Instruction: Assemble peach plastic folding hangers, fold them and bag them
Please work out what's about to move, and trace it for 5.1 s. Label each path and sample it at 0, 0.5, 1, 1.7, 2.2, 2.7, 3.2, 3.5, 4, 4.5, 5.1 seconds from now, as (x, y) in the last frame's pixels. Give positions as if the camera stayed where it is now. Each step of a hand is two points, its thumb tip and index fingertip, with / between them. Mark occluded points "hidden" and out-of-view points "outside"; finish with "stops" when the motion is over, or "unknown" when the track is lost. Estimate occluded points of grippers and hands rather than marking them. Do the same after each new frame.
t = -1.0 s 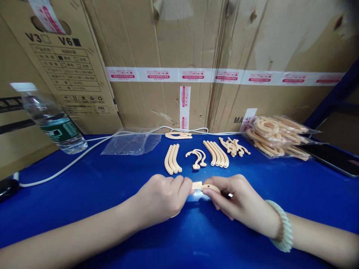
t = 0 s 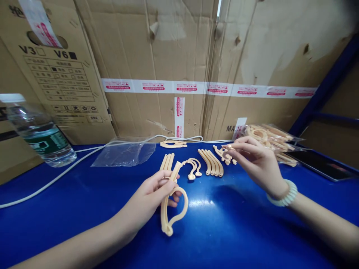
peach hanger arm: (167, 196) (169, 199) (173, 197) (170, 207) (171, 203) (156, 166) (159, 173) (159, 164) stops
peach hanger hook: (185, 203) (192, 195) (194, 179) (216, 193) (211, 203) (209, 193) (197, 164) (193, 166) stops
small peach hanger clip: (233, 148) (232, 155) (228, 157) (228, 157) (228, 157) (228, 157) hidden hidden hidden hidden hidden
left hand: (183, 181)/(182, 181) (179, 179)/(176, 176) (180, 179)/(177, 177) (194, 216)/(194, 213) (183, 219)/(185, 237) (161, 178)/(169, 180) (158, 185)/(171, 182) (172, 194)/(175, 175) (182, 213)/(182, 178) (179, 202)/(178, 171) (186, 150)/(187, 146)
right hand: (230, 151)/(225, 150) (235, 155)/(222, 154) (201, 211)/(188, 202) (201, 221)/(197, 214) (196, 236)/(197, 230) (200, 206)/(198, 200) (199, 174)/(191, 169) (212, 170)/(203, 163) (237, 166)/(223, 153) (232, 165)/(220, 158) (220, 173)/(212, 173)

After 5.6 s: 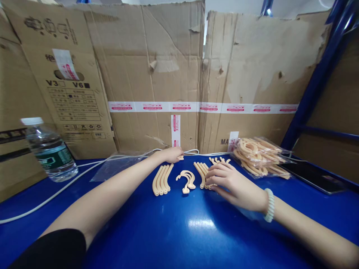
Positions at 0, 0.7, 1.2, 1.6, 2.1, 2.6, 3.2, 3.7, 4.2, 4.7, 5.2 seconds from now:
peach folding hanger: (175, 158) (188, 210) (172, 201) (171, 201) (170, 222) (169, 233) (163, 245) (158, 240) (153, 223) (159, 222) (166, 220)
small peach hanger clip: hidden hidden (196, 199) (190, 177) (210, 193) (210, 216) (208, 247) (217, 213) (227, 164) (227, 166) (214, 169)
peach hanger arm: hidden hidden hidden hidden hidden hidden hidden hidden (165, 221) (172, 220) (179, 211)
left hand: (185, 161)/(186, 156) (187, 207)/(196, 193) (169, 188)/(171, 187) (161, 178)/(165, 179) (177, 201)/(180, 214) (185, 218)/(187, 228) (186, 220)/(183, 236) (183, 210)/(181, 229) (176, 189)/(181, 202) (175, 192)/(181, 194) (169, 187)/(176, 186)
right hand: (213, 186)/(207, 189) (191, 206)/(193, 210) (193, 203)/(192, 200) (201, 185)/(206, 194) (196, 204)/(207, 202) (194, 214)/(194, 221) (204, 231)/(182, 230) (212, 204)/(195, 206) (229, 164)/(225, 162) (229, 161)/(227, 161) (180, 255)/(172, 256)

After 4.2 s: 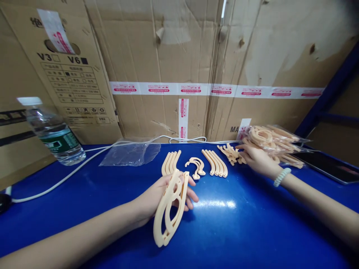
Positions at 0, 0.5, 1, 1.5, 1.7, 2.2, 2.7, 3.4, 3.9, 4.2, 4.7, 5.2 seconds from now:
peach folding hanger: (171, 208) (175, 206) (182, 204) (190, 196) (192, 194) (188, 189) (187, 188) (180, 185) stops
small peach hanger clip: (239, 152) (239, 153) (232, 155) (232, 155) (232, 155) (232, 155) (232, 155) hidden hidden hidden hidden hidden
peach hanger arm: (181, 205) (186, 206) (192, 197) (202, 188) (206, 186) (223, 184) (226, 182) (235, 147) (227, 161) (225, 162) stops
left hand: (192, 175)/(195, 187) (189, 178)/(194, 180) (181, 172)/(187, 172) (196, 193)/(198, 181) (195, 188)/(197, 185) (190, 178)/(191, 193) (190, 177)/(191, 194) (182, 172)/(186, 190) stops
right hand: (240, 151)/(235, 149) (241, 149)/(238, 149) (198, 238)/(190, 237) (204, 221)/(198, 224) (206, 216)/(201, 218) (211, 197)/(211, 207) (214, 200)/(207, 204) (235, 158)/(226, 161) (232, 161)/(224, 163) (232, 167)/(226, 172) (233, 171)/(230, 175) (230, 170)/(223, 171)

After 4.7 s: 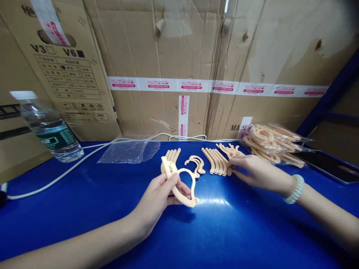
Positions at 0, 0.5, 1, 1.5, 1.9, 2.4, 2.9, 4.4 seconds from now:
peach folding hanger: (179, 185) (180, 185) (180, 186) (180, 189) (185, 192) (188, 181) (188, 179) (188, 207)
small peach hanger clip: hidden hidden hidden hidden hidden (195, 169) (218, 181) (220, 214)
peach hanger hook: (191, 177) (192, 178) (192, 178) (194, 181) (201, 190) (208, 199) (200, 199) hidden
left hand: (185, 171)/(185, 189) (184, 171)/(185, 189) (183, 171)/(186, 190) (187, 173)/(188, 192) (196, 197)/(195, 186) (192, 185)/(198, 182) (189, 182)/(195, 178) (185, 204)/(190, 202)
right hand: (234, 170)/(230, 174) (231, 169)/(223, 170) (217, 177)/(207, 168) (215, 180)/(203, 167) (210, 206)/(191, 192) (214, 196)/(198, 176) (220, 175)/(212, 168) (205, 212)/(222, 227)

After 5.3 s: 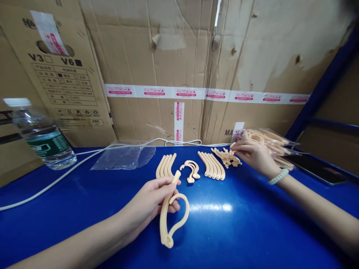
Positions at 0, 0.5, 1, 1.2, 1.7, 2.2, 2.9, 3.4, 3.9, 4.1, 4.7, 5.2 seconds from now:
peach hanger hook: (192, 170) (192, 170) (192, 170) (192, 170) (192, 170) (192, 170) (192, 170) (192, 170) (192, 170) (191, 169) (186, 166) (183, 156)
peach folding hanger: (170, 210) (177, 208) (179, 204) (182, 201) (184, 199) (182, 206) (181, 205) (167, 178) (155, 170) (155, 171) (155, 166) hidden
small peach hanger clip: (234, 149) (230, 156) (226, 158) stops
peach hanger hook: (186, 209) (196, 204) (193, 190) (199, 186) (214, 187) (213, 198) (212, 201) (214, 194) (200, 172) (192, 168) (187, 166) (183, 156)
left hand: (178, 183)/(183, 186) (179, 180)/(181, 182) (179, 180)/(180, 179) (177, 178)/(178, 175) (194, 217)/(200, 207) (194, 218)/(190, 222) (193, 214)/(189, 227) (181, 200)/(182, 204) (150, 178)/(158, 181) (151, 181)/(159, 179) (179, 202)/(178, 171) unknown
right hand: (234, 150)/(231, 151) (238, 153)/(229, 157) (202, 242)/(188, 212) (200, 222)/(193, 210) (203, 220)/(200, 212) (199, 230)/(198, 219) (198, 236)/(195, 224) (202, 201)/(204, 198) (198, 187)/(193, 184) (191, 177)/(186, 177) (185, 178)/(184, 176) (194, 157)/(191, 143)

